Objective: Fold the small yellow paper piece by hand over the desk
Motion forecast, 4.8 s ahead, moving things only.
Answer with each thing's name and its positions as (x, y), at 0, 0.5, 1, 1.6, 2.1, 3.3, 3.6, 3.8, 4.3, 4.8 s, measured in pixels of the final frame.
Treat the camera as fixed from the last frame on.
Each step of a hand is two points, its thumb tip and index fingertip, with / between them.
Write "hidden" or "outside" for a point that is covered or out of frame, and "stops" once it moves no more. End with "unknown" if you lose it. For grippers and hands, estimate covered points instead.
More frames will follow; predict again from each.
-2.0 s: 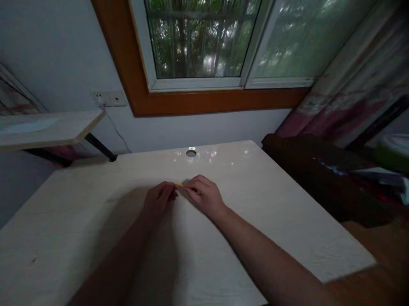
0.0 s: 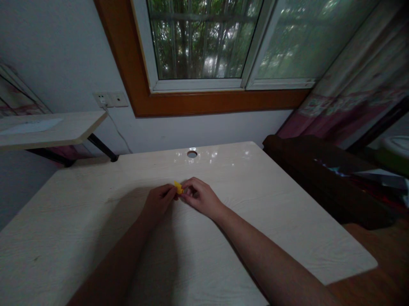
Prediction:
left hand: (176, 189)/(178, 196) (177, 190)/(178, 194) (177, 190)/(178, 185) (176, 187)/(176, 187) (176, 188)/(177, 187) (179, 193)/(181, 192) (178, 192)/(181, 192) (174, 190)/(177, 189) (180, 193)/(182, 193) (178, 192)/(180, 192)
right hand: (183, 196)/(182, 189) (186, 189)/(187, 182) (186, 189)/(185, 188) (185, 190)/(183, 187) (185, 191)/(182, 189) (185, 193)/(183, 193) (186, 192)/(183, 192) (188, 190)/(185, 190) stops

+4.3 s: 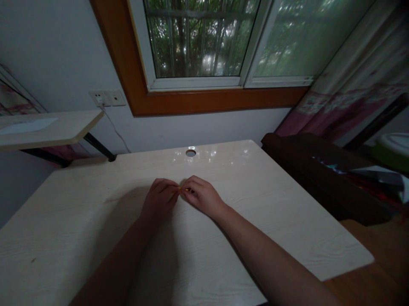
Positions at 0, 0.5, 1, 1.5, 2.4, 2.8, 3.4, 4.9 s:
left hand: (178, 192)/(180, 192) (176, 191)/(178, 191) (175, 190)/(177, 189) (179, 192)/(180, 192) (171, 187)/(172, 183) (179, 194)/(181, 186) (177, 191)/(180, 186) (178, 193)/(180, 193)
right hand: (184, 192)/(182, 192) (188, 190)/(185, 191) (188, 189)/(185, 186) (184, 193)/(180, 192) (190, 183)/(188, 185) (188, 183)/(187, 188) (186, 186)/(185, 189) (188, 193)/(185, 193)

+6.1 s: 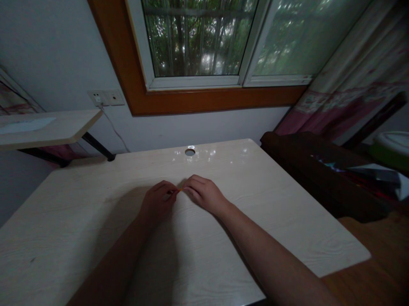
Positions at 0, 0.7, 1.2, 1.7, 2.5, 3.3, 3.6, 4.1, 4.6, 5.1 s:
left hand: (176, 192)/(178, 192) (176, 190)/(176, 182) (173, 189)/(175, 189) (173, 190)/(173, 179) (176, 192)/(175, 184) (176, 189)/(175, 189) (176, 189)/(176, 188) (175, 188)/(176, 188) stops

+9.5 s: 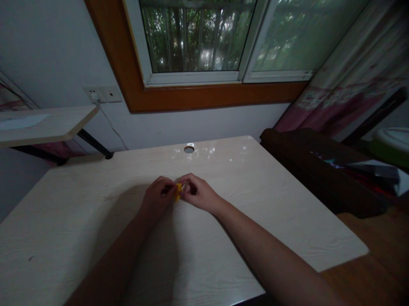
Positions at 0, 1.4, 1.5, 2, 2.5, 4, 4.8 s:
left hand: (175, 187)/(176, 187) (175, 189)/(177, 189) (175, 189)/(177, 189) (179, 192)/(181, 188) (182, 198)/(180, 193) (178, 190)/(175, 182) (179, 192)/(177, 182)
right hand: (182, 194)/(179, 184) (185, 191)/(181, 184) (185, 191)/(181, 186) (185, 189)/(182, 186) (184, 187)/(182, 185) (183, 185)/(183, 183) (186, 190)/(180, 186)

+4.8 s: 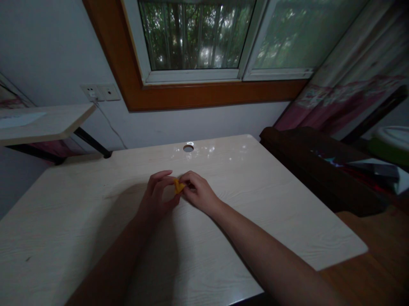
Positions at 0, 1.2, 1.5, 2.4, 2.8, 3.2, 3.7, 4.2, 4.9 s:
left hand: (178, 192)/(176, 182) (175, 188)/(178, 185) (175, 188)/(177, 185) (170, 186)/(170, 177) (174, 184)/(171, 178) (173, 184)/(171, 178) (176, 187)/(172, 179) (175, 187)/(175, 184) (180, 194)/(184, 184)

